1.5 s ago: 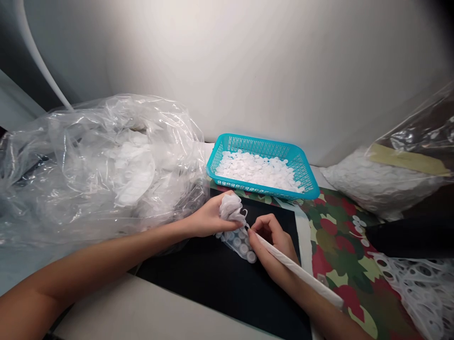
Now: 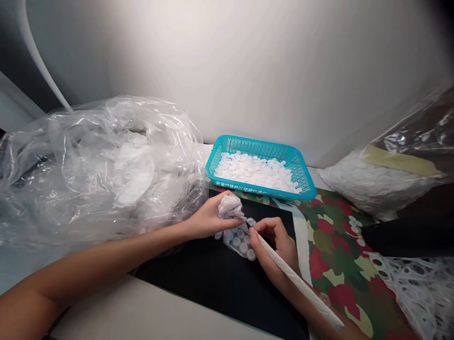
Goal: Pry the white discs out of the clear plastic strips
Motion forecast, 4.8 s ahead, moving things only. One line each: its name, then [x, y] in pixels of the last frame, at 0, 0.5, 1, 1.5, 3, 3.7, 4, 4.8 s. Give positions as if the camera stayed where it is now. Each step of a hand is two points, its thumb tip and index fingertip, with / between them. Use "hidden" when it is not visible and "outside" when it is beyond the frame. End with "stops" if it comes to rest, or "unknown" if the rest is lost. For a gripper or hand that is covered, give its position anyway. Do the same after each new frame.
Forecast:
long white-wrapped prying tool: [294, 277] [290, 277] [303, 284] [299, 276] [304, 280] [296, 277] [289, 284] [300, 264]
left hand: [245, 222]/[239, 212] [247, 224]/[241, 214] [246, 227]/[241, 210] [244, 226]/[243, 212] [245, 223]/[239, 213] [243, 223]/[241, 214] [242, 231]/[243, 222] [236, 224]/[241, 211]
right hand: [252, 232]/[256, 233] [251, 233]/[254, 234] [254, 234]/[259, 238] [252, 234]/[257, 236] [259, 227]/[273, 247] [252, 231]/[261, 248] [249, 234]/[254, 247] [261, 226]/[271, 245]

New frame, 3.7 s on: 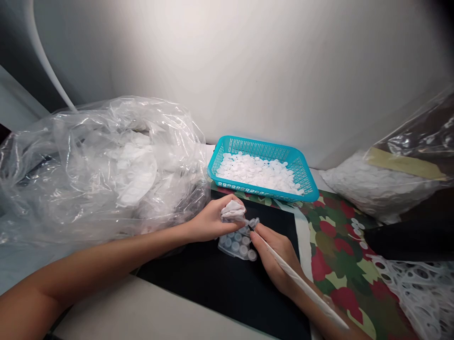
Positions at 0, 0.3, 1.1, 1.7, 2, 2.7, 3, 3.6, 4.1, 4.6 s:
long white-wrapped prying tool: [299, 280] [292, 286] [303, 266] [295, 265] [285, 270] [303, 272] [305, 263] [292, 264] [293, 266] [301, 265]
left hand: [246, 224]/[243, 215] [245, 232]/[245, 223] [238, 225]/[243, 212] [238, 224]/[242, 212] [240, 231]/[247, 217] [238, 226]/[240, 220] [242, 224]/[240, 218] [239, 227]/[242, 220] [247, 229]/[245, 218] [239, 230]/[244, 217]
right hand: [254, 232]/[263, 249] [251, 235]/[256, 249] [264, 228]/[273, 246] [256, 229]/[268, 246] [253, 232]/[261, 245] [261, 233]/[276, 253] [266, 227]/[280, 247] [257, 228]/[268, 245] [259, 227]/[268, 244] [263, 230]/[275, 249]

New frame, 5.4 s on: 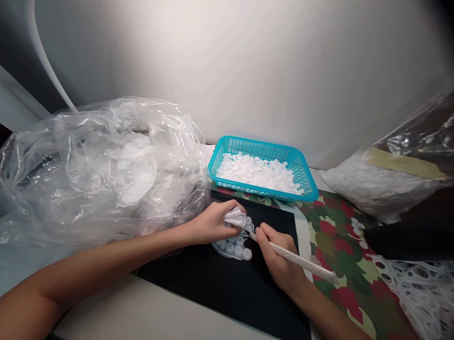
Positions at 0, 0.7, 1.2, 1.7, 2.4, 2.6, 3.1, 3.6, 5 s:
long white-wrapped prying tool: [293, 258] [306, 277] [309, 280] [304, 273] [293, 272] [301, 279] [304, 271] [296, 271] [303, 265]
left hand: [239, 230]/[245, 218] [247, 227]/[246, 215] [244, 224]/[245, 216] [242, 226]/[244, 219] [248, 225]/[245, 217] [248, 219]/[243, 221] [248, 219]/[245, 221] [247, 222]/[245, 225] [246, 229]/[241, 223]
right hand: [257, 231]/[271, 248] [264, 233]/[277, 253] [265, 235]/[279, 257] [262, 232]/[276, 251] [258, 232]/[268, 250] [260, 235]/[272, 255] [265, 228]/[273, 248] [260, 230]/[269, 248] [264, 228]/[278, 247]

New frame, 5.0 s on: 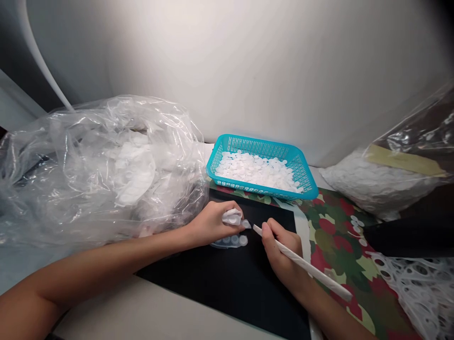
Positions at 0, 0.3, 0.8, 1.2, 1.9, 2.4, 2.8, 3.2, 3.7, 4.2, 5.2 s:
translucent plastic sheet of white discs: [232, 231] [227, 226] [228, 230] [227, 230] [233, 232] [228, 224] [229, 224] [231, 232] [237, 223] [238, 225] [241, 236]
long white-wrapped prying tool: [302, 263] [304, 262] [289, 257] [285, 255] [285, 253] [286, 219] [280, 222] [279, 225] [279, 231] stops
left hand: [245, 228]/[240, 221] [239, 210]/[232, 211] [239, 220]/[234, 215] [239, 221]/[235, 215] [245, 225]/[238, 222] [242, 210]/[236, 205] [243, 212]/[240, 202] [243, 219]/[242, 201] [250, 246]/[240, 247] [249, 236]/[241, 247] [241, 224]/[232, 233]
right hand: [263, 226]/[277, 245] [264, 226]/[279, 244] [254, 225]/[268, 242] [252, 227]/[266, 241] [252, 225]/[265, 241] [268, 226]/[278, 232] [278, 225]/[285, 228] [253, 223]/[253, 229] [249, 231]/[250, 236] [249, 235]/[245, 239] [255, 234]/[247, 237]

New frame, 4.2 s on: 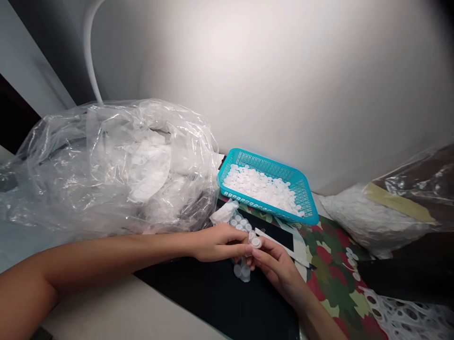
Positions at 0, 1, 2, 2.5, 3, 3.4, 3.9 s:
translucent plastic sheet of white discs: [243, 238] [244, 249] [242, 236] [240, 252] [244, 252] [242, 251] [240, 251]
left hand: [253, 251]/[243, 261] [247, 238]/[236, 246] [254, 255]/[239, 265] [257, 244]/[240, 256] [237, 249]/[223, 244] [236, 233]/[240, 226] [255, 244]/[237, 246]
right hand: [253, 250]/[248, 254] [259, 250]/[250, 252] [242, 262]/[250, 274] [261, 257]/[261, 270] [267, 259]/[258, 258] [258, 250]/[263, 254] [254, 252]/[255, 252]

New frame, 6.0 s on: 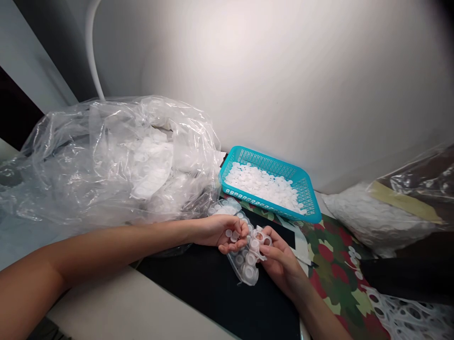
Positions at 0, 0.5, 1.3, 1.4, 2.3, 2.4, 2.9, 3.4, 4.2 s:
translucent plastic sheet of white discs: [248, 249] [244, 236] [253, 245] [252, 244] [243, 230] stops
left hand: [244, 234]/[242, 235] [259, 253]/[245, 257] [235, 233]/[243, 236] [236, 233]/[239, 238] [260, 251]/[246, 250] [260, 249]/[245, 247] [258, 250]/[250, 251] [259, 258]/[256, 245] [256, 254]/[253, 253]
right hand: [263, 246]/[264, 243] [262, 256]/[270, 250] [276, 238]/[277, 232] [273, 236]/[276, 232] [263, 248]/[263, 242] [259, 253]/[261, 244] [257, 254]/[263, 247] [262, 252]/[271, 247] [256, 250]/[255, 252]

